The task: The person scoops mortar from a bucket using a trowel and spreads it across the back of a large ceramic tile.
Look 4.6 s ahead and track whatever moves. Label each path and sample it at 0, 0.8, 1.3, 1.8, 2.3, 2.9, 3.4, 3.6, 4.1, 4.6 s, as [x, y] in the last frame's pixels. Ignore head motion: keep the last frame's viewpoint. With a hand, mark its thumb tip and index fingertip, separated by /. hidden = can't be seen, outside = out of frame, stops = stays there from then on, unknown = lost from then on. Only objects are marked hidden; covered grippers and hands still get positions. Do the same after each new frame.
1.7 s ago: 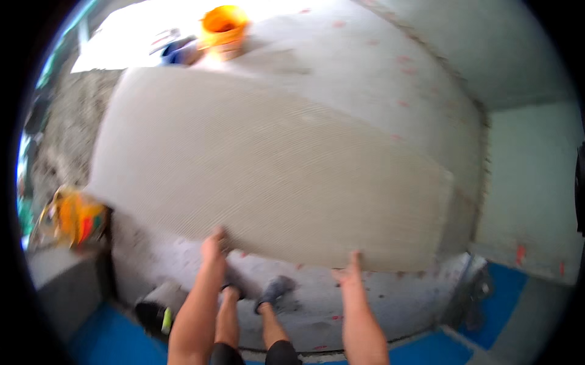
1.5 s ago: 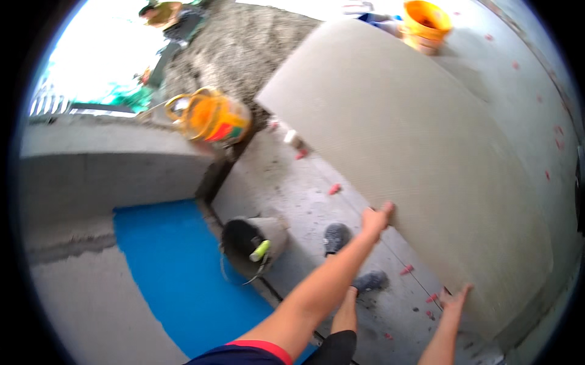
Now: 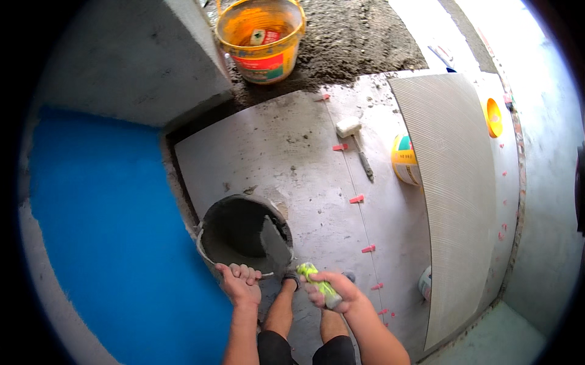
gray mortar bucket: [245, 234] [317, 230] [261, 224] [237, 212] [254, 212] [265, 236] [249, 239] [247, 237] [245, 242] [256, 239]
green-handled trowel: [291, 260] [375, 272] [412, 253] [360, 232] [366, 253] [311, 190] [314, 257] [295, 268] [288, 257] [339, 270]
left hand: [215, 264]/[235, 276] [250, 242]/[254, 264] [192, 229]/[195, 228] [192, 221]/[202, 212] [190, 217]/[196, 209] [202, 215]/[206, 209] [200, 226]/[206, 214] [198, 228]/[205, 216] [200, 227]/[204, 220] [196, 226]/[199, 217]
right hand: [312, 275]/[303, 279] [326, 299]/[324, 297] [346, 273]/[351, 266] [317, 247]/[318, 242] [324, 248]/[324, 248] [352, 194]/[355, 183] [349, 283]/[357, 274] [333, 294]/[338, 285] [339, 259]/[337, 252] [356, 270]/[356, 264]

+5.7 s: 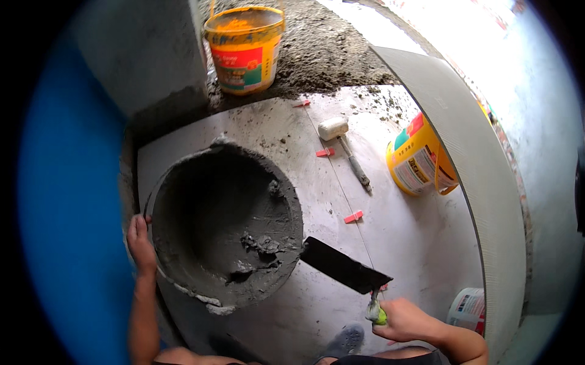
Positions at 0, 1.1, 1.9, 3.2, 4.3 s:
gray mortar bucket: [227, 225] [245, 238] [271, 241] [279, 244] [293, 239]
green-handled trowel: [355, 274] [341, 165] [335, 246] [444, 229] [356, 211]
left hand: [138, 215]/[149, 218] [197, 193]/[198, 193] [212, 183]/[206, 191] [244, 187]/[248, 173] [265, 179]/[274, 165]
right hand: [376, 327]/[382, 317] [369, 200]/[390, 193] [348, 265]/[371, 258] [473, 255]/[455, 276] [358, 245]/[377, 239]

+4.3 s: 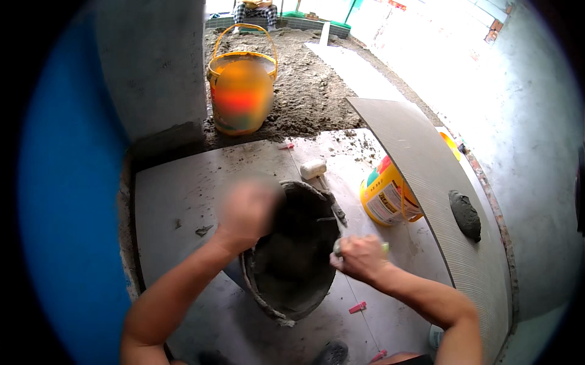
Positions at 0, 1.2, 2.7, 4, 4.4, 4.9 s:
gray mortar bucket: [285, 251] [278, 255] [285, 248] [288, 245] [288, 242] [295, 243]
green-handled trowel: [333, 233] [323, 267] [320, 243] [458, 238] [504, 273] [362, 229]
left hand: [264, 205]/[272, 194] [267, 197]/[265, 193] [279, 194]/[277, 192] [262, 199]/[260, 195] [249, 189]/[250, 190] [268, 186]/[266, 185]
right hand: [335, 259]/[351, 255] [354, 272]/[357, 284] [315, 250]/[332, 247] [477, 260]/[466, 267] [502, 289]/[506, 296] [382, 254]/[397, 248]

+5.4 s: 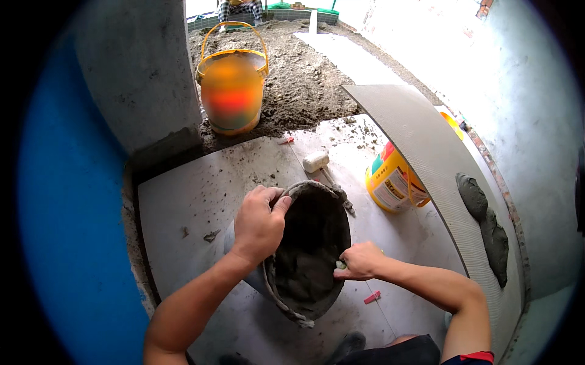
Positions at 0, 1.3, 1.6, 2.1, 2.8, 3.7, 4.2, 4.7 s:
gray mortar bucket: [297, 253] [306, 245] [307, 243] [292, 247] [298, 254] [288, 252] [271, 220] [253, 183]
green-handled trowel: [338, 265] [385, 249] [485, 235] [526, 186] [326, 263] [392, 251] [525, 250] [541, 265]
left hand: [285, 199]/[282, 196] [285, 193]/[283, 194] [285, 194]/[282, 196] [273, 191]/[271, 191] [288, 201]/[285, 199] [267, 192]/[264, 190] unknown
right hand: [337, 273]/[353, 266] [407, 263]/[404, 276] [490, 257]/[482, 262] [515, 229]/[519, 229] [324, 269]/[340, 266] [425, 264]/[419, 276] [518, 276]/[520, 277] [518, 287]/[520, 296]

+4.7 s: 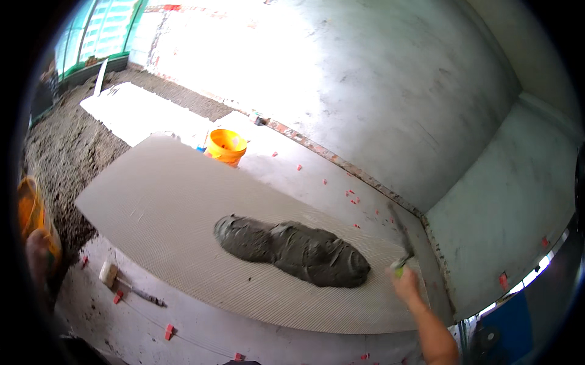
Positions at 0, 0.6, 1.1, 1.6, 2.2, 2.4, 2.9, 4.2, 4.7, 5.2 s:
green-handled trowel: [401, 246] [403, 297] [377, 324] [338, 360] [423, 293] [395, 287] stops
left hand: [57, 224]/[59, 221] [163, 230]/[149, 213] [165, 229]/[151, 213] [165, 227]/[152, 211] [167, 229]/[154, 212] [166, 229]/[153, 213] [160, 227]/[148, 212] [164, 229]/[152, 213] [174, 230]/[160, 215] [174, 232]/[160, 213]
right hand: [387, 272]/[396, 273] [389, 330]/[392, 336] [362, 345]/[368, 347] outside [409, 297]/[406, 305] [401, 293]/[393, 304] [466, 256]/[458, 262] [380, 354]/[377, 347] [310, 324]/[297, 318] [316, 331]/[295, 326]

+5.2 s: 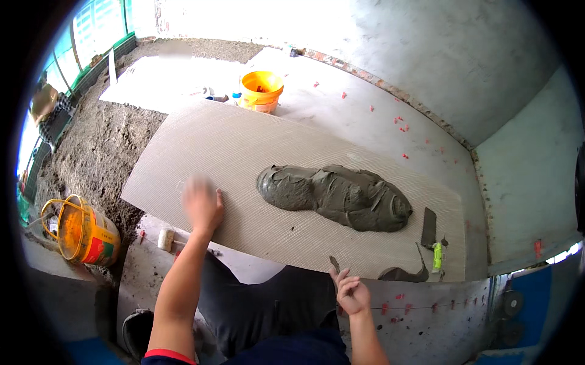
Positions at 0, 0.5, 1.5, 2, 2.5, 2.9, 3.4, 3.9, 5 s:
green-handled trowel: [431, 236] [431, 236] [431, 236] [431, 236] [421, 214] [358, 193] [291, 200] [427, 229] [379, 179]
left hand: [217, 191]/[201, 177] [221, 190]/[204, 177] [229, 192]/[211, 179] [207, 199]/[194, 188] [174, 194]/[162, 185] [171, 195]/[159, 187] [160, 196]/[154, 187] [162, 196]/[154, 188] [156, 196]/[149, 188]
right hand: [351, 276]/[333, 270] [374, 255]/[375, 247] [366, 263]/[365, 271] [439, 229]/[439, 234] [431, 223]/[422, 232] [366, 198]/[357, 216] [305, 223]/[320, 224] [429, 224]/[420, 237] [375, 208]/[384, 194]

